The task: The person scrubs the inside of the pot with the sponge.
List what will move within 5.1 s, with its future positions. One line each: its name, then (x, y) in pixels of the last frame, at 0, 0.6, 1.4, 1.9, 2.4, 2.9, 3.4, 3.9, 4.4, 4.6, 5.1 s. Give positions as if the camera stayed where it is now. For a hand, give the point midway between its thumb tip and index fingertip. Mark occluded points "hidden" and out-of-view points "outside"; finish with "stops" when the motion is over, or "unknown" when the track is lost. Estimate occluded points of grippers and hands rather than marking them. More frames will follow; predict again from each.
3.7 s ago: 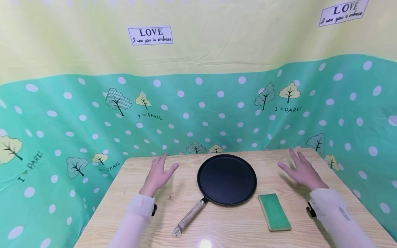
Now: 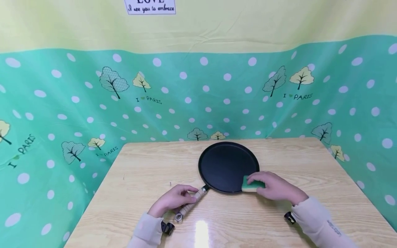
green and yellow sponge: (254, 184) (251, 186) (242, 188) (239, 188) (238, 189) (236, 189) (233, 190) (230, 189) (228, 190) (228, 190) (225, 190)
right hand: (251, 188) (247, 189) (239, 192) (236, 192) (234, 193) (233, 193) (231, 193) (227, 192) (226, 193) (225, 193) (223, 193)

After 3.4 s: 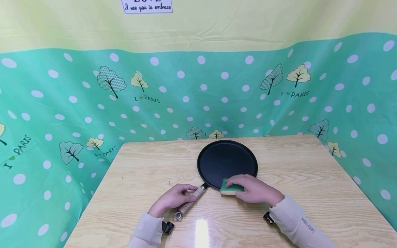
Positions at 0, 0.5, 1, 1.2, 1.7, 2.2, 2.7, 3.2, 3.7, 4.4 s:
green and yellow sponge: (232, 187) (228, 187) (227, 188) (226, 188) (224, 188) (221, 187) (218, 186) (216, 185) stops
right hand: (229, 191) (226, 190) (225, 190) (224, 191) (221, 190) (218, 190) (215, 189) (213, 188) stops

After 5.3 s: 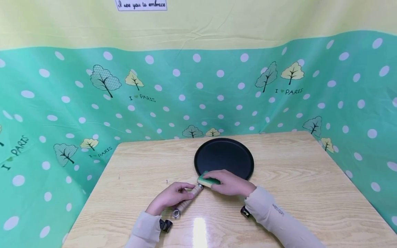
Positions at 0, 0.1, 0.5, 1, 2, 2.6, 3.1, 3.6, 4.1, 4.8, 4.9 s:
green and yellow sponge: (208, 180) (208, 181) (207, 180) (205, 179) (203, 178) (201, 177) (200, 175) (199, 173) (198, 171) stops
right hand: (204, 182) (203, 182) (202, 182) (201, 181) (198, 179) (196, 178) (194, 176) (193, 174) (192, 172) stops

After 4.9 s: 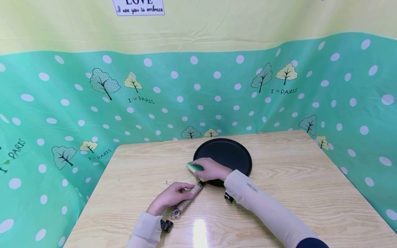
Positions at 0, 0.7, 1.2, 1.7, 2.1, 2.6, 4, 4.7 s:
green and yellow sponge: (195, 168) (195, 165) (194, 164) (194, 162) (194, 160) (194, 159) (195, 155) (196, 154)
right hand: (189, 169) (189, 166) (188, 164) (188, 162) (188, 160) (188, 158) (189, 154) (190, 155)

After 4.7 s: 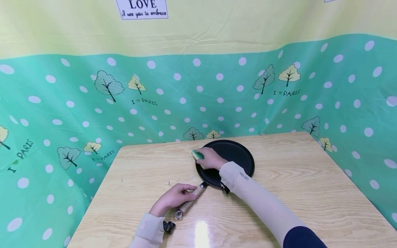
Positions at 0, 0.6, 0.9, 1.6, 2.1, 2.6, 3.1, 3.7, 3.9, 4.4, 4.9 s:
green and yellow sponge: (198, 155) (201, 154) (202, 152) (204, 149) (206, 148) (207, 148) (208, 148) (210, 148) (211, 147) (214, 146) (216, 145)
right hand: (193, 156) (196, 156) (197, 156) (201, 154) (204, 153) (205, 153) (206, 152) (208, 151) (209, 150) (212, 149) (214, 148)

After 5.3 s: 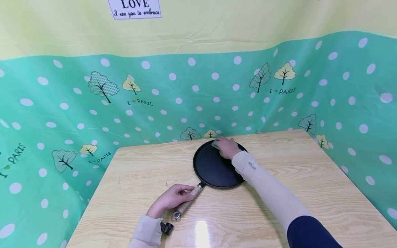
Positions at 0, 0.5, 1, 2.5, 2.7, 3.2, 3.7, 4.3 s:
green and yellow sponge: (216, 144) (218, 144) (220, 144) (228, 146) (229, 146) (231, 146) (234, 147) (237, 149)
right hand: (215, 147) (217, 147) (218, 148) (226, 149) (227, 150) (230, 151) (233, 152) (236, 153)

